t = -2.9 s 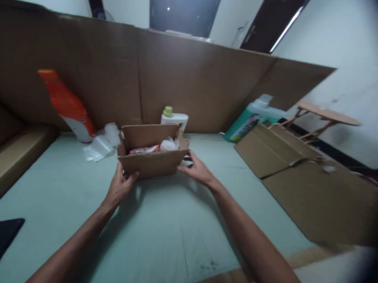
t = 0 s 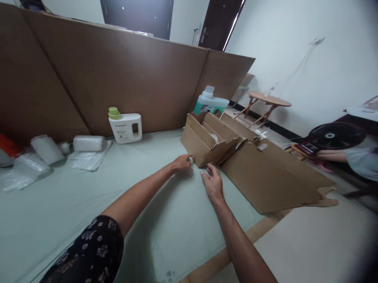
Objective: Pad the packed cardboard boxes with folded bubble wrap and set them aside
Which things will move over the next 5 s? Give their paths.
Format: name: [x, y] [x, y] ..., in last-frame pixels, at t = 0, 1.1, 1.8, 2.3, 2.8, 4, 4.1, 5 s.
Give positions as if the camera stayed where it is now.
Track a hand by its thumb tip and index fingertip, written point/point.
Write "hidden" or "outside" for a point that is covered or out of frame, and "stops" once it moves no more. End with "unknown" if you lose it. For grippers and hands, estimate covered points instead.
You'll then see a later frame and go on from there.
open cardboard box with torn flaps: hidden outside outside [66, 207] [92, 173] [101, 165] [99, 165] [80, 163]
bubble wrap strip: [89, 143] [89, 143] [89, 143] [89, 143] [89, 143] outside outside [102, 250]
small curled bubble wrap piece: hidden hidden hidden hidden hidden [25, 217] [14, 223] [34, 254]

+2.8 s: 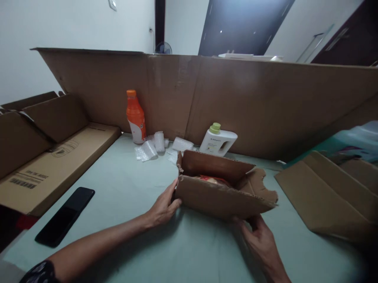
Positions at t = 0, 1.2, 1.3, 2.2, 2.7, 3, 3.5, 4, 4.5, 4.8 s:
open cardboard box with torn flaps: [221, 189] [215, 181] [213, 180] [199, 170] stops
bubble wrap strip: [183, 145] [133, 191] [126, 208] [186, 255] [182, 260] [186, 265] [201, 274] outside outside [184, 279]
small curled bubble wrap piece: hidden [146, 188] [142, 188] [151, 219] [149, 220] [127, 138] [115, 144] stops
left hand: [179, 204]/[183, 183] [119, 177]/[114, 181] [115, 187]/[108, 192] outside [138, 216]/[147, 208] [119, 151]/[116, 141] outside/[175, 258] outside outside/[172, 275] outside/[167, 257]
right hand: [236, 215]/[238, 211] [226, 210]/[227, 189] unknown

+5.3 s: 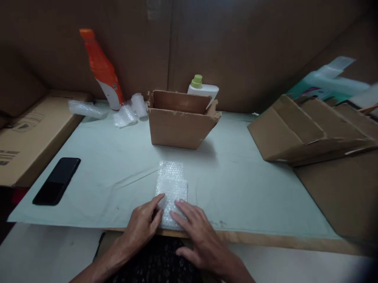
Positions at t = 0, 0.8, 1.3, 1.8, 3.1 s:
bubble wrap strip: [172, 197] [170, 193] [170, 185] [167, 188] hidden
left hand: [158, 210]/[164, 195] [159, 204]/[160, 192] [158, 185]/[161, 177] [162, 185]/[155, 172] [161, 129]/[171, 124]
right hand: [182, 238]/[174, 210] [175, 215]/[171, 205] [175, 199]/[171, 189] [175, 190]/[172, 179] [166, 115]/[163, 117]

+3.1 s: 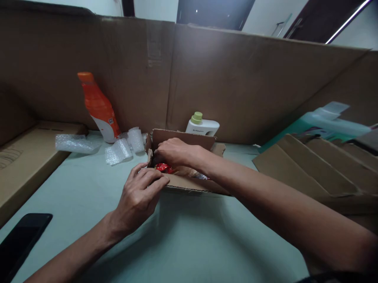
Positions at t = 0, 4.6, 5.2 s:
open cardboard box with torn flaps: [184, 167] [297, 172] [297, 172]
open cardboard box with red packets: hidden [125, 206] [171, 212]
left hand: [157, 183]/[170, 179] [36, 254]/[54, 247] [114, 241]/[133, 221]
right hand: [163, 156]/[159, 158] [153, 215]/[163, 169] [179, 150]/[179, 147]

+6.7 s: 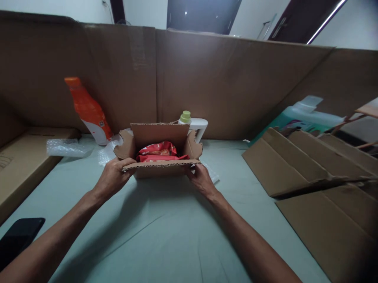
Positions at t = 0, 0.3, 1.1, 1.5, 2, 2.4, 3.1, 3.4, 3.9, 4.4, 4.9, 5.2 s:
open cardboard box with red packets: [161, 152] [159, 152] [159, 154] [160, 155] [159, 153] [159, 153] [159, 153] [159, 153] [159, 153] [167, 153] [166, 158] [166, 158]
long bubble wrap strip: [211, 175] [198, 174] [244, 205] [190, 222] [184, 204] [189, 230] [172, 230] [170, 228] [165, 232] stops
left hand: [135, 167]/[138, 167] [135, 164]/[136, 167] [125, 177]/[113, 155] [142, 174]/[139, 160] [137, 188]/[131, 173] [177, 240]/[178, 229] [120, 243]/[121, 229] [121, 237]/[118, 237] [116, 207]/[111, 187] [144, 174]/[138, 157] [156, 255]/[162, 228] [153, 254]/[160, 230]
right hand: [184, 167]/[181, 164] [196, 181]/[195, 167] [277, 232]/[271, 230] [200, 196]/[199, 201] [197, 187]/[197, 191] [209, 221]/[209, 219] [244, 250]/[237, 242] [215, 211]/[216, 211] [211, 213]/[214, 200] [186, 178]/[191, 162] [164, 247]/[155, 224] [182, 246]/[176, 225]

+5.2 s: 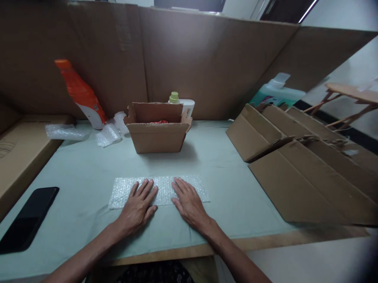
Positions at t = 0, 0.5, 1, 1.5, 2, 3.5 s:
long bubble wrap strip: [161, 191] [160, 190] [162, 193] [168, 218] [166, 198] [166, 198]
left hand: [153, 205]/[158, 189] [121, 191]/[116, 181] [121, 188]/[120, 188] [153, 164]/[158, 152] [153, 231]/[160, 202] [154, 211]/[161, 198]
right hand: [175, 198]/[170, 184] [197, 182]/[196, 172] [196, 189]/[196, 189] [182, 278]/[174, 242] [185, 220]/[176, 210] [171, 211]/[165, 204]

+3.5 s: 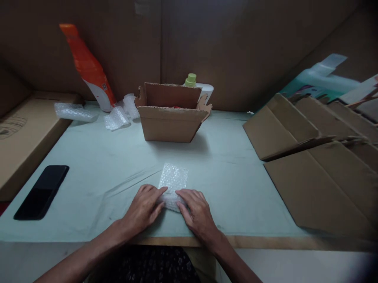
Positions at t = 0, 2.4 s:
long bubble wrap strip: [173, 189] [192, 111]
left hand: [161, 200]/[169, 188] [155, 127]/[149, 118]
right hand: [178, 202]/[173, 195] [195, 131]/[198, 120]

